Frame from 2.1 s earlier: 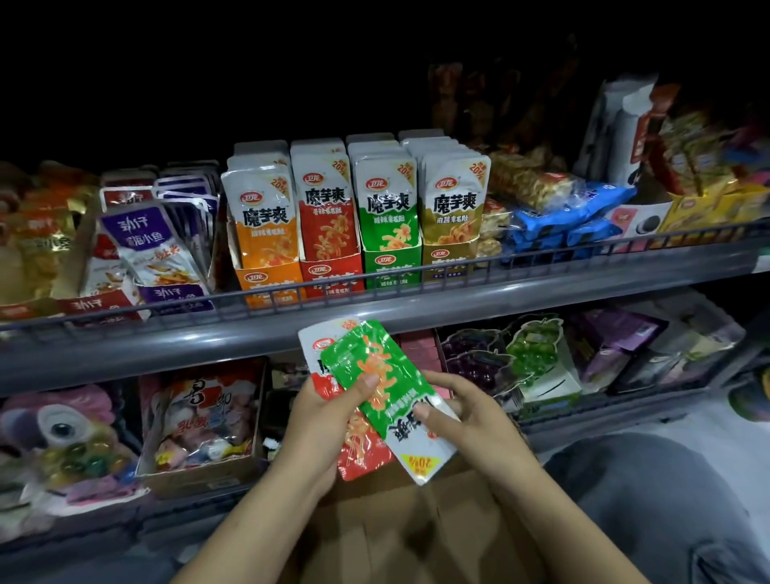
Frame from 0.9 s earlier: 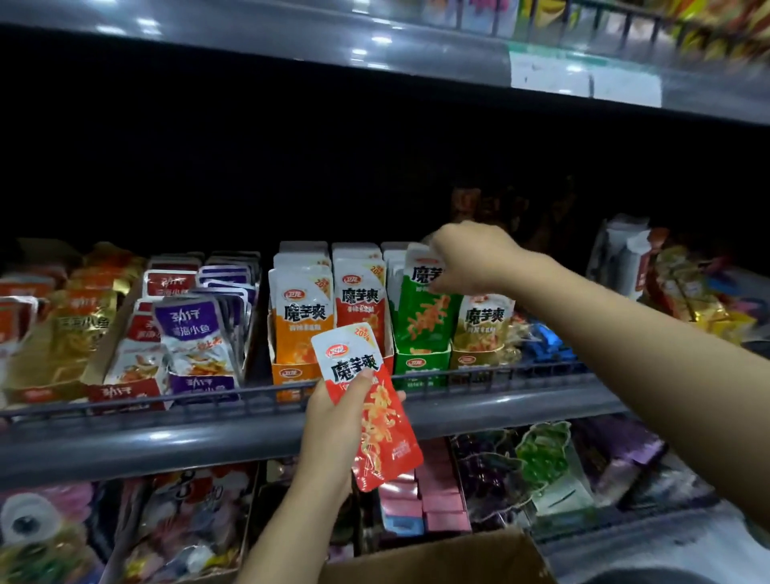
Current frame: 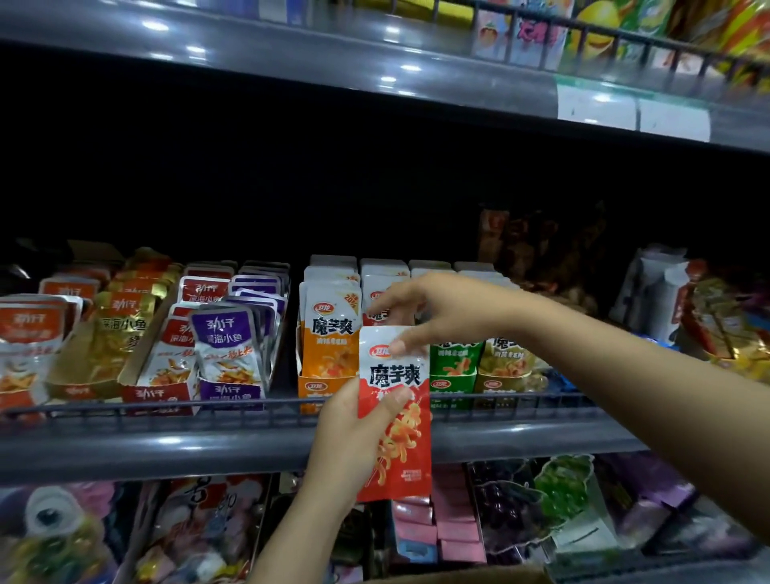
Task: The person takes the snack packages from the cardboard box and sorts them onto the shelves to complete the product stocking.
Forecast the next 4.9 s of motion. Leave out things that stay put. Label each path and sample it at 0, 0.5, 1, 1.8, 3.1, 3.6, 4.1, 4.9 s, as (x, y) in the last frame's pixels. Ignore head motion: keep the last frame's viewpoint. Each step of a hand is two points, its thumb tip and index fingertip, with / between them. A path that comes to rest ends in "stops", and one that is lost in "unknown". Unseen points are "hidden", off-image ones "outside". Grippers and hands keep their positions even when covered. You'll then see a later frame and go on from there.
red konjac snack packet: (395, 412) (392, 310) (387, 327) stops
left hand: (405, 384)/(402, 380) (381, 394)/(370, 343) (368, 376)/(358, 333) (327, 309)/(316, 288) (338, 332)/(349, 263) (355, 327)/(358, 248) (351, 319)/(345, 255) (354, 322)/(352, 252)
right hand: (385, 351)/(369, 321) (391, 257)/(391, 235) (384, 268)/(381, 255) (349, 324)/(357, 294) (355, 396)/(342, 377) (354, 408)/(348, 369) stops

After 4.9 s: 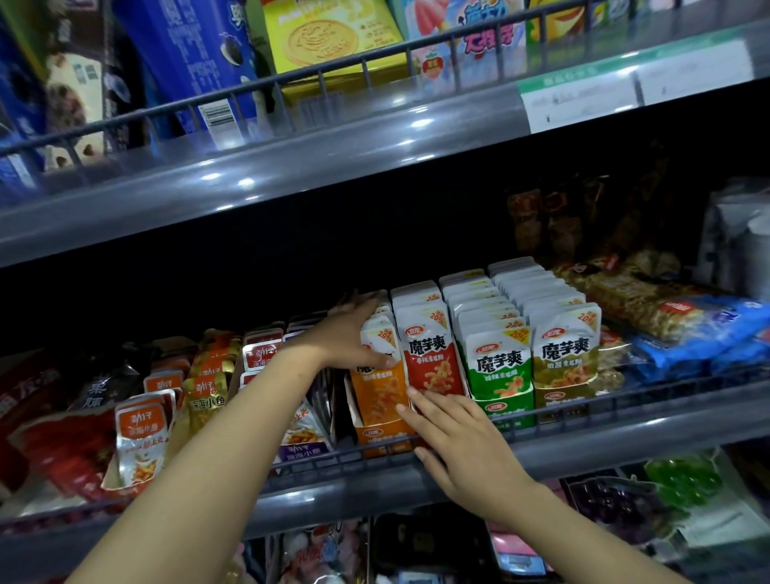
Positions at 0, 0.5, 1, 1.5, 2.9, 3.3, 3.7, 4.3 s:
left hand: (395, 360)/(380, 288) (396, 362)/(378, 288) (439, 343)/(437, 283) (442, 370)/(435, 295) (422, 320)/(421, 286) (433, 326)/(420, 275) (435, 359)/(421, 288) (433, 350)/(427, 290)
right hand: (417, 448)/(403, 409) (418, 450)/(404, 410) (469, 446)/(458, 399) (480, 444)/(457, 397) (495, 445)/(471, 399) (503, 446)/(477, 402) (501, 449)/(477, 405) (492, 463)/(466, 415)

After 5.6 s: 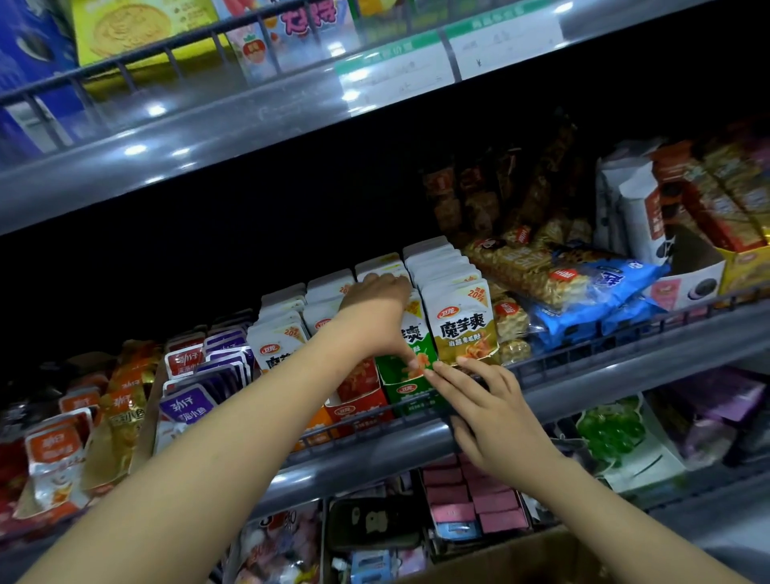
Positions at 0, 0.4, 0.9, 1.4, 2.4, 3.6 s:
left hand: (417, 361)/(406, 280) (418, 351)/(401, 280) (429, 337)/(401, 260) (461, 307)/(437, 252) (402, 330)/(362, 255) (317, 331)/(273, 290)
right hand: (455, 415)/(431, 368) (454, 412)/(430, 374) (453, 416)/(429, 373) (472, 291)/(476, 255) (393, 265)/(402, 263) (342, 321)/(348, 293)

